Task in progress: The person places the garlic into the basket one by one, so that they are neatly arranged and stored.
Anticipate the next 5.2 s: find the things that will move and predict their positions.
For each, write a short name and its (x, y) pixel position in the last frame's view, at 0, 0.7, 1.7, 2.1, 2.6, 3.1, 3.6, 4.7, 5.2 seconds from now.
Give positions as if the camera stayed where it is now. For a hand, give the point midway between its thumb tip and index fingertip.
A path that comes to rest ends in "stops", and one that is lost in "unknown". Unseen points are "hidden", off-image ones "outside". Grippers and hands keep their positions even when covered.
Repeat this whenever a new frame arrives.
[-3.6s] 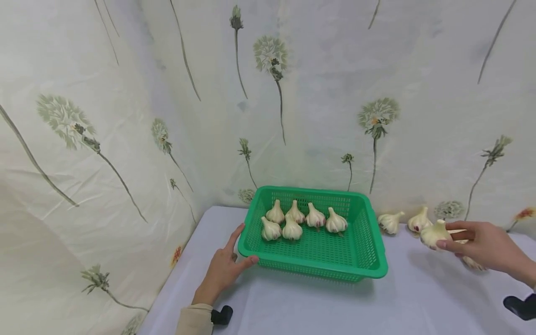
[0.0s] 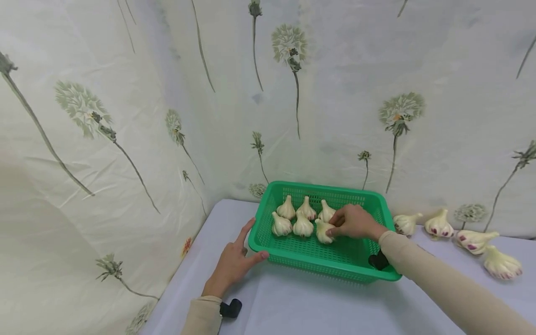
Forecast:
white garlic bulb: (502, 264) (502, 264) (502, 264) (502, 264) (502, 264) (502, 264) (504, 263) (498, 259) (482, 250)
right hand: (335, 228) (335, 228) (356, 212) (408, 214) (493, 227) (511, 250) (499, 256) (498, 257) (484, 251)

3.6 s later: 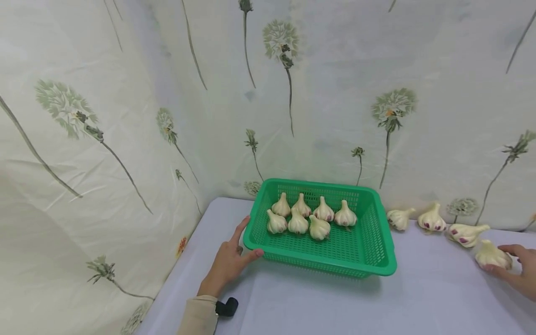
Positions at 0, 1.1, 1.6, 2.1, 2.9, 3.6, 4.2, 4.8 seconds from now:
white garlic bulb: (493, 257) (487, 253) (469, 244) (447, 233) (404, 209) (352, 212) (348, 221) (347, 227)
right hand: (490, 249) (489, 250) (475, 244) (451, 235) (409, 210) (360, 212) (361, 222) (359, 224)

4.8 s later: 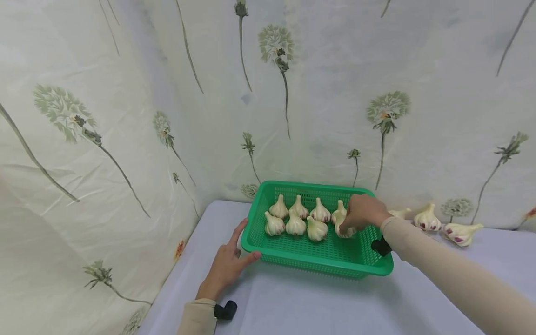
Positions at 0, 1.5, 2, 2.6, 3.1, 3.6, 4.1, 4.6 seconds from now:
right hand: (356, 225) (350, 229) (365, 213) (415, 213) (406, 224) (400, 223) stops

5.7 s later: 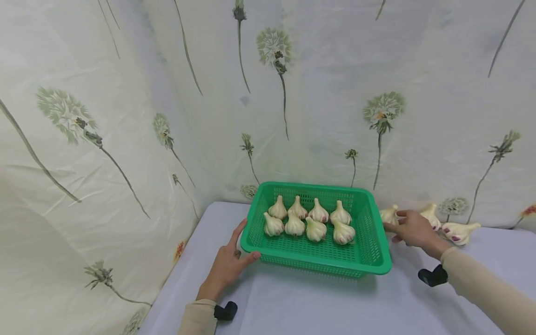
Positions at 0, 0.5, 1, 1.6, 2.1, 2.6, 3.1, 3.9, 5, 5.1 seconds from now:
white garlic bulb: (389, 217) (398, 199) (379, 198) (347, 201) (314, 210) (287, 225) (281, 238) (274, 243) stops
right hand: (395, 217) (401, 203) (389, 197) (354, 203) (324, 209) (299, 221) (291, 234) (285, 243) (294, 223) (301, 219)

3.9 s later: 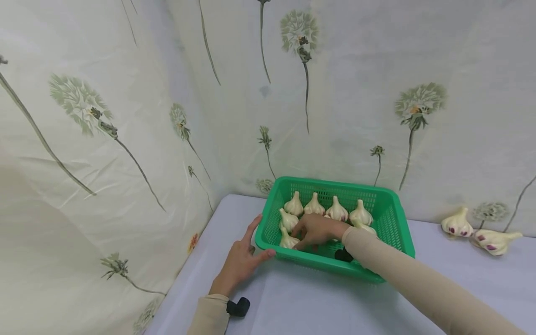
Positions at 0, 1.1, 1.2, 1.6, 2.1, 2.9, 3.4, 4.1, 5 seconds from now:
white garlic bulb with purple marks: (457, 224) (457, 224) (457, 224) (457, 224) (457, 224) (460, 223) (453, 223) (455, 219) (431, 203)
right hand: (301, 242) (312, 222) (319, 218) (370, 205) (455, 211) (458, 230) (457, 222) (457, 222) (437, 205)

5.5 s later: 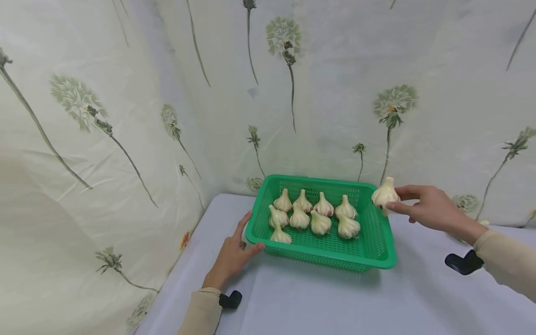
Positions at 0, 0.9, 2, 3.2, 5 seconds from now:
white garlic bulb with purple marks: (385, 195) (326, 218) (306, 239) stops
right hand: (395, 198) (338, 215) (317, 238) (327, 224) (472, 232)

